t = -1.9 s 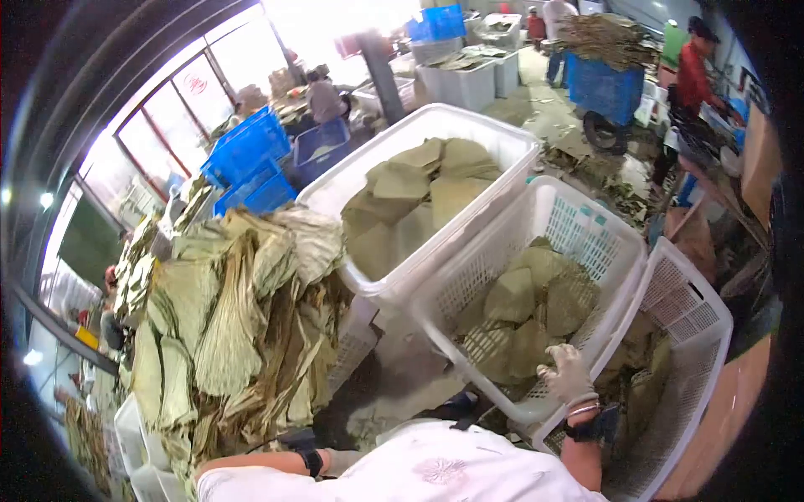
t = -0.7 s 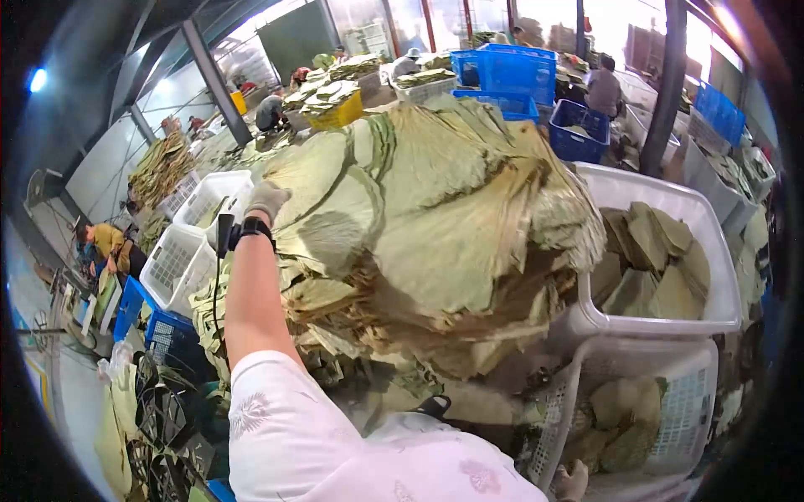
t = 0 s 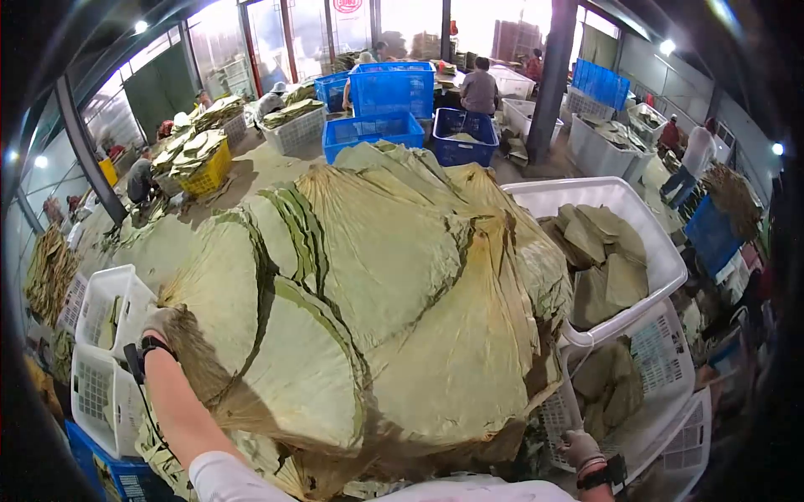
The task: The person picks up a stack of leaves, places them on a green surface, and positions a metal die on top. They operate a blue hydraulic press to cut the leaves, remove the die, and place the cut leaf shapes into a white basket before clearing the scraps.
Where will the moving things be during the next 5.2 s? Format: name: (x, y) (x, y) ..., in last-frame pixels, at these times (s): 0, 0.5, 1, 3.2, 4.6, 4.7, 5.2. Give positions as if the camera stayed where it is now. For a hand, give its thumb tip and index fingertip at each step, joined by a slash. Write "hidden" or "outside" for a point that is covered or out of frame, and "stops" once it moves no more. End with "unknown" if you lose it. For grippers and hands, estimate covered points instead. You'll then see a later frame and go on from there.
left hand: (179, 303)/(173, 301) (176, 299)/(161, 286) (180, 300)/(165, 289) unknown

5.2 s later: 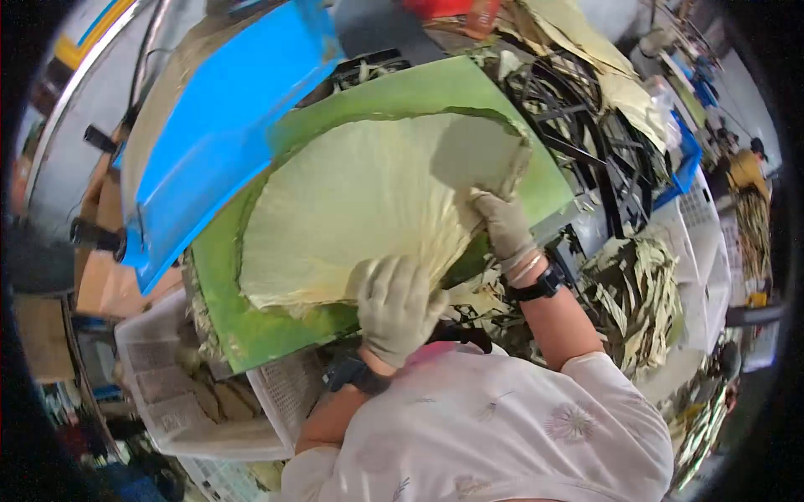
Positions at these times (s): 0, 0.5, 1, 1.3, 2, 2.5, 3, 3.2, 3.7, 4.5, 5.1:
fan-shaped stack of dried leaves: (377, 201) (368, 212) (369, 207) (341, 213) (365, 221) stops
fan-shaped black metal die: (553, 107) (552, 100) (542, 99) (400, 177) (366, 198) stops
small square metal die: hidden hidden hidden hidden hidden (571, 151) (460, 162) (470, 160) hidden hidden hidden
blue press swing arm: (214, 132) (214, 132) (214, 132) (214, 132) (214, 132) (201, 130) (238, 169) (276, 170) (330, 152) (370, 155) (321, 185)
left hand: (445, 293)/(427, 270) (437, 284)/(422, 268) (440, 291)/(419, 270) (428, 290)/(423, 273) (131, 245)/(105, 237) (76, 211)/(75, 216) (148, 293)/(133, 282) (212, 361)/(188, 302) (185, 324)/(195, 284) (289, 306)/(277, 276) (179, 293)/(153, 292)
right hand: (472, 191)/(467, 184) (567, 126)/(573, 118) (556, 113)/(556, 105) (459, 167)/(450, 147) (570, 163)/(575, 154) (581, 157)/(580, 153) (477, 162)/(472, 143) (492, 149)/(488, 131) (561, 137)/(514, 147) (560, 110)/(527, 113) (538, 237)/(473, 177)

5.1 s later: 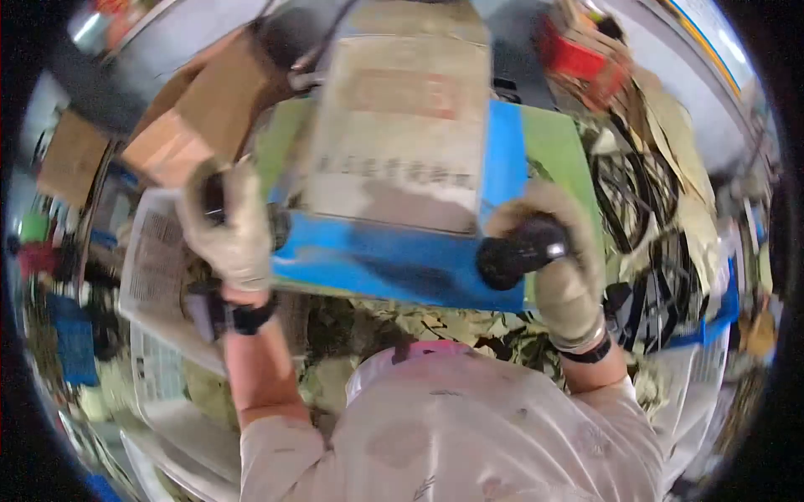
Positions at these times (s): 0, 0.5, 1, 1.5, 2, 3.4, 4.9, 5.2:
fan-shaped stack of dried leaves: (418, 219) (418, 219) (418, 219) (406, 200) (447, 193) stops
small square metal die: hidden (533, 205) (533, 205) (533, 205) (533, 205) (553, 217) hidden (628, 279)
blue press swing arm: (400, 157) (314, 120) (327, 62) stops
bundle of leaf scraps: hidden hidden hidden (336, 173) (421, 150) (679, 301) (662, 387) (662, 387)
small square stack of leaf pieces: hidden hidden hidden hidden (529, 223) (529, 223) (529, 223) (511, 248)
left hand: (239, 167)/(217, 155) (196, 190)/(197, 181) (323, 237)/(321, 226) (352, 221)/(332, 195) (321, 197)/(294, 173) (547, 266)/(540, 245) (485, 331)/(485, 334) (473, 319)/(480, 320)
right hand: (555, 265)/(525, 199) (489, 217)/(493, 188) (449, 228)/(448, 185) (444, 235)/(452, 189) (437, 269)/(427, 230) (688, 394)/(689, 369) (611, 254)/(628, 240) (524, 247)/(538, 214)

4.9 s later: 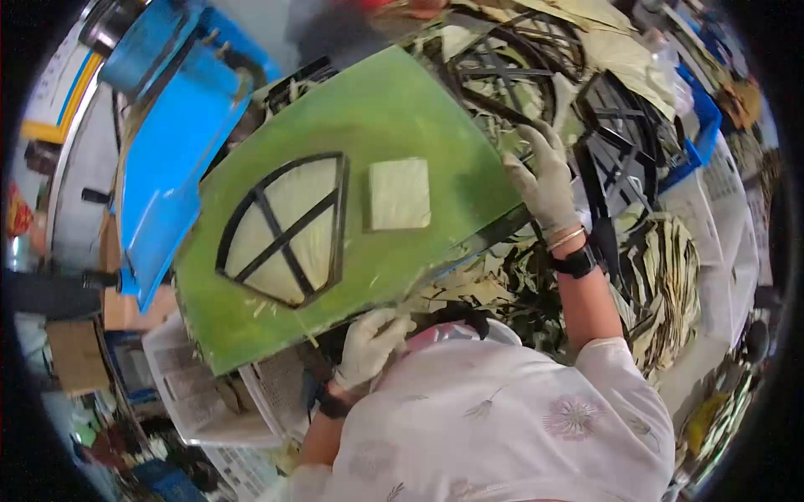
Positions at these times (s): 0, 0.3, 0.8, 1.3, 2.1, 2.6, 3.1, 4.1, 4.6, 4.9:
fan-shaped stack of dried leaves: (291, 228) (291, 228) (291, 228) (291, 228) (291, 228) (299, 230) (299, 233) (276, 343) (290, 460) (294, 478)
fan-shaped black metal die: (284, 235) (284, 235) (284, 235) (284, 235) (254, 252) (498, 70) (496, 63) hidden hidden hidden
small square stack of leaf pieces: (400, 193) (387, 225) (182, 346) (102, 288) hidden hidden hidden hidden hidden hidden
left hand: (401, 323)/(408, 323) (380, 320)/(397, 311) (181, 379)/(176, 367) (94, 295)/(95, 294) (273, 273)/(266, 244) (284, 302)/(263, 287) (290, 299)/(264, 283) (273, 429)/(259, 420) (289, 483)/(288, 480) (285, 489)/(288, 488)
right hand: (503, 162)/(519, 131) (382, 227)/(379, 184) (454, 204)/(446, 172) (436, 231)/(439, 200) (304, 253)/(302, 240) (501, 96)/(506, 89) (488, 78)/(497, 65) (293, 271)/(284, 241) (261, 342)/(250, 319) (227, 413)/(210, 388)

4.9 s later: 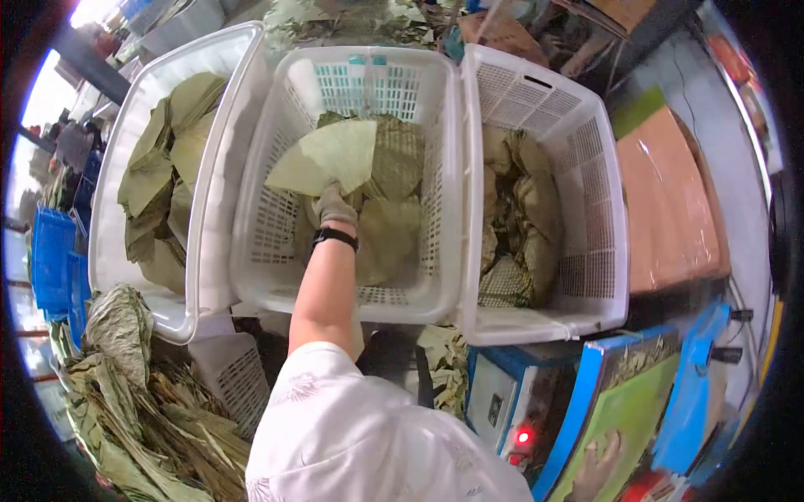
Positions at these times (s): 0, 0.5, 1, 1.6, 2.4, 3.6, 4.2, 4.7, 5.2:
left hand: (335, 178)/(332, 177) (342, 219)/(337, 212) outside outside outside unknown
right hand: (591, 446)/(613, 433) (506, 379)/(523, 354) (448, 397)/(448, 375) (434, 370)/(433, 348) (397, 396)/(391, 379) (384, 400)/(379, 385) outside/(276, 490) (627, 413)/(633, 386) (696, 426)/(712, 386)

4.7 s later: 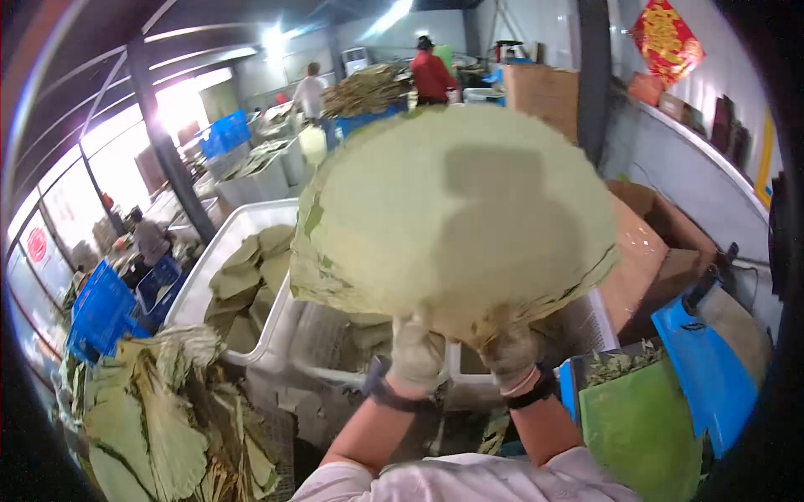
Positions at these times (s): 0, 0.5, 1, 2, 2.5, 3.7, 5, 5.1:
fan-shaped stack of dried leaves: (455, 220) (533, 201) (580, 244) (643, 474) (629, 491) (634, 488) (621, 496) (621, 496)
left hand: (426, 305)/(434, 281) (506, 294)/(509, 286) (487, 278)/(500, 274) (575, 457)/(587, 448) (653, 426)/(656, 396) outside (632, 451)/(649, 421) (666, 365)/(675, 337)
right hand: (510, 311)/(494, 288) (614, 304)/(599, 273) (593, 346)/(601, 322) unknown

